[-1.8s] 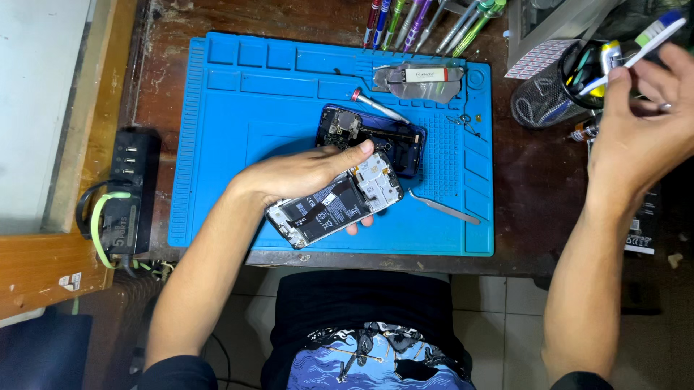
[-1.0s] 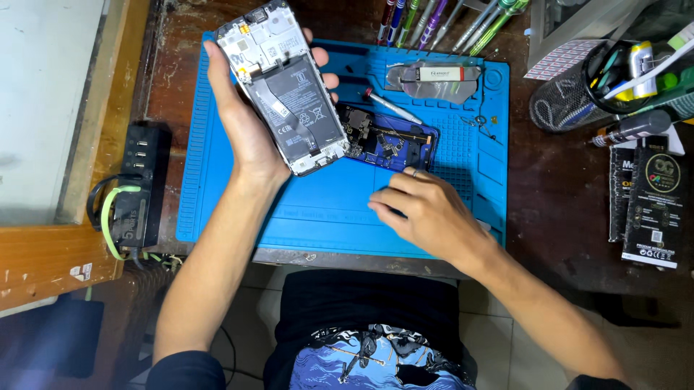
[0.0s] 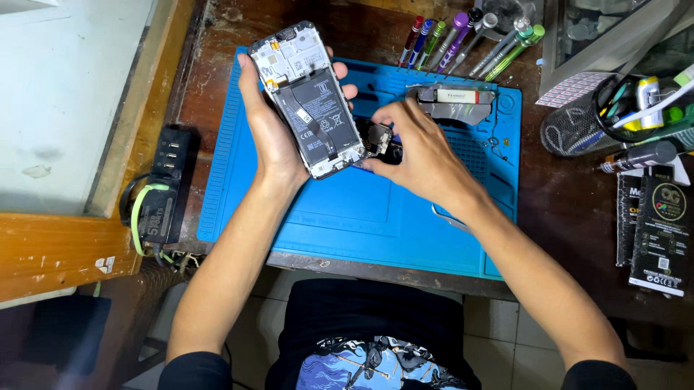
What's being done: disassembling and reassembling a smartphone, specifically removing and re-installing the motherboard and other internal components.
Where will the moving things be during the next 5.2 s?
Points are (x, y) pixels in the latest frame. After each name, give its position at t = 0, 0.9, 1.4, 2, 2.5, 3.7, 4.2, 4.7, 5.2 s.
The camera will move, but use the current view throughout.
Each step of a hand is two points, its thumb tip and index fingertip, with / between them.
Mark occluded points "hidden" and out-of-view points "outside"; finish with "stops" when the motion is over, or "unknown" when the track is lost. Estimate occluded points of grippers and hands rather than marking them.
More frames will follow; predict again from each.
opened phone frame with battery: (307, 102) (381, 153) (384, 161) (389, 158) stops
phone motherboard: (381, 140) (447, 101) (400, 163) (419, 182) (411, 199) (421, 136) (402, 138) stops
left hand: (242, 58)/(330, 53) (350, 100)/(415, 116) (364, 111)/(409, 134) (367, 111)/(417, 122) (379, 119)/(425, 137) (401, 163)/(429, 155) (404, 160)/(423, 156) (399, 160)/(400, 165) (401, 159)/(404, 165)
right hand: (365, 166)/(375, 123) (455, 97)/(462, 63) (408, 156)/(383, 136) (424, 176)/(415, 167) (420, 193)/(411, 187) (431, 135)/(434, 110) (411, 139)/(416, 130) (414, 158)/(413, 126) (411, 151)/(411, 143)

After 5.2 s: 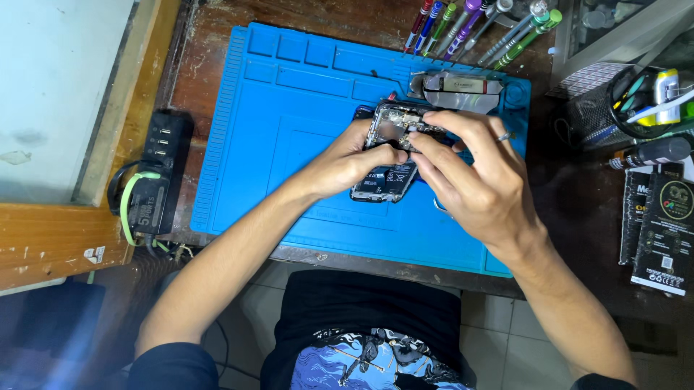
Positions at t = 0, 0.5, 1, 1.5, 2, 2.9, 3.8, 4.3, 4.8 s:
left hand: (404, 151)/(406, 157) (405, 152)/(411, 154) (406, 152)/(410, 155) (404, 147)/(404, 157) (398, 140)/(408, 153) (385, 123)/(409, 131) (392, 126)/(395, 147) (396, 121)/(396, 149) (379, 128)/(389, 143)
right hand: (414, 143)/(415, 135) (418, 139)/(411, 132) (422, 138)/(413, 134) (419, 140)/(411, 133) (429, 131)/(409, 133) (442, 132)/(437, 120) (438, 132)/(435, 125) (438, 127)/(434, 121) (426, 132)/(436, 99)

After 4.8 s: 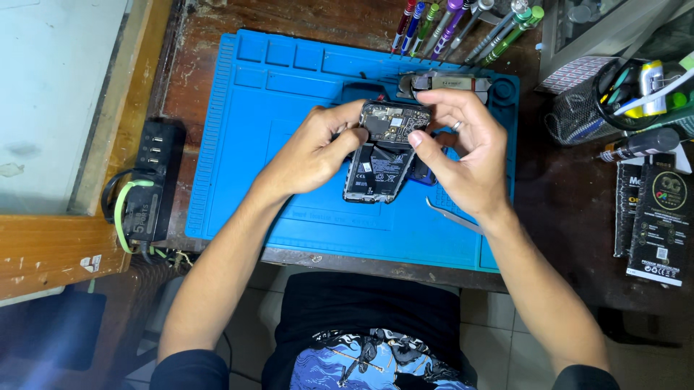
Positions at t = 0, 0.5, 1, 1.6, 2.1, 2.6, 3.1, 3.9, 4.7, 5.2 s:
phone motherboard: (394, 124) (399, 123) (401, 124) (396, 124) (396, 124) (395, 134) (399, 137) (397, 138) (385, 139) (383, 143)
left hand: (366, 129)/(376, 143) (358, 147)/(380, 146) (374, 140)/(377, 147) (373, 132)/(363, 145) (383, 126)/(379, 141) (386, 133)/(372, 154) (387, 137)/(375, 157) (384, 138)/(377, 153) (386, 127)/(389, 122) (381, 131)/(392, 135)
right hand: (412, 131)/(421, 98) (376, 126)/(374, 92) (377, 124)/(377, 101) (389, 129)/(390, 88) (409, 126)/(408, 102) (409, 120)/(403, 106) (415, 128)/(414, 117) (408, 129)/(409, 118) (403, 137)/(397, 118) (401, 145)/(395, 123)

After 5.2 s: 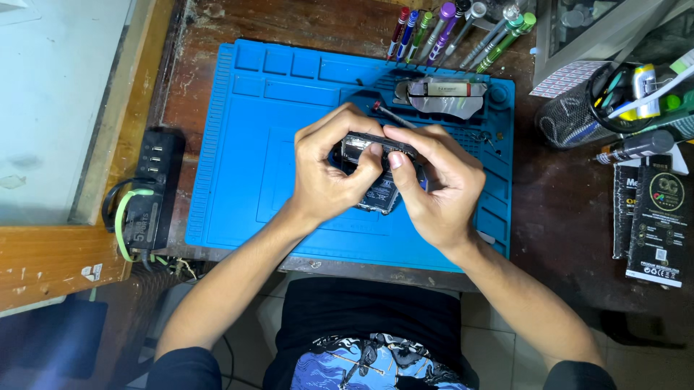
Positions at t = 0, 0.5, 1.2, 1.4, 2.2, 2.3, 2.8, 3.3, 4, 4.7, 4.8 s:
opened phone frame with battery: (376, 171) (380, 163) (378, 156) (373, 155) (353, 209) (356, 212) (353, 215) (348, 223) (354, 217) (356, 228) (359, 228)
phone motherboard: (378, 151) (389, 140) (385, 127) (376, 120) (319, 195) (319, 198) (317, 204) (310, 222) (315, 210) (316, 228) (319, 228)
small charging circuit board: hidden hidden hidden hidden (398, 159) (398, 159) (391, 159) (390, 158) (389, 157) (410, 152) (414, 151)
left hand: (377, 139)/(387, 142) (381, 136)/(391, 124) (369, 131)/(379, 128) (363, 119)/(369, 120) (317, 192)/(325, 175) (317, 194)/(326, 178) (326, 195)/(317, 188) (353, 215)/(337, 204) (324, 193)/(345, 189) (362, 210)/(364, 211) (366, 214)/(369, 216)
right hand: (396, 152)/(390, 130) (408, 136)/(399, 118) (410, 130)/(404, 113) (402, 139)/(407, 98) (375, 249)/(364, 211) (377, 250)/(365, 214) (397, 163)/(398, 159) (394, 159)/(397, 160) (393, 162)/(393, 158) (412, 149)/(407, 136) (418, 148)/(413, 132)

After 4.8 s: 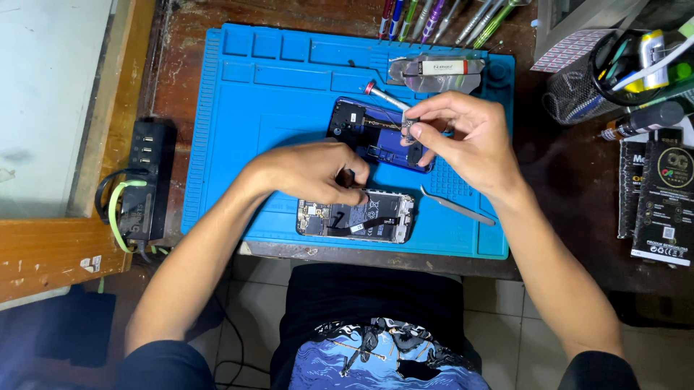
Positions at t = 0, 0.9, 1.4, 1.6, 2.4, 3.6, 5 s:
opened phone frame with battery: (356, 213) (387, 162) (392, 158) (392, 159) (387, 163) (387, 167) (381, 174)
phone motherboard: (314, 214) (370, 202) (376, 200) (376, 199) (376, 205) (376, 207) (373, 211)
small charging circuit board: (408, 132) (428, 100) (430, 93) (426, 99) (398, 115) (394, 121) (381, 134)
left hand: (362, 199)/(365, 201) (368, 155)/(371, 149) (375, 158)/(388, 137) (372, 160)/(389, 136) (381, 153)/(388, 140) (382, 156)/(387, 146) (378, 139)/(386, 146)
right hand: (412, 129)/(407, 112) (439, 108)/(439, 97) (439, 104)/(443, 85) (435, 109)/(442, 90) (417, 111)/(417, 113) (414, 118)/(413, 119) (399, 130)/(391, 136)

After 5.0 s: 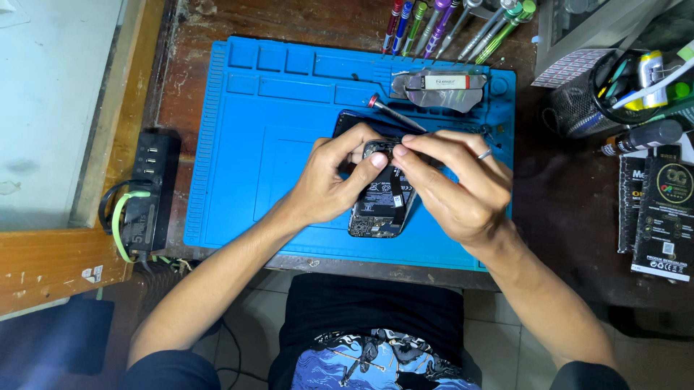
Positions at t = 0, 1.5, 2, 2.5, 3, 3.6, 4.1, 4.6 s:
small charging circuit board: (385, 149) (383, 155) (383, 158) (383, 161) stops
left hand: (382, 153)/(389, 160) (381, 150)/(382, 169) (381, 161)/(383, 169) (378, 163)/(386, 169) (369, 164)/(388, 171) (370, 165)/(385, 173) (366, 169)/(384, 175) (367, 170)/(386, 177)
right hand: (403, 147)/(395, 153) (395, 156)/(397, 137) (398, 156)/(397, 146) (386, 161)/(389, 142) (388, 154)/(382, 147) (386, 156)/(382, 149) stops

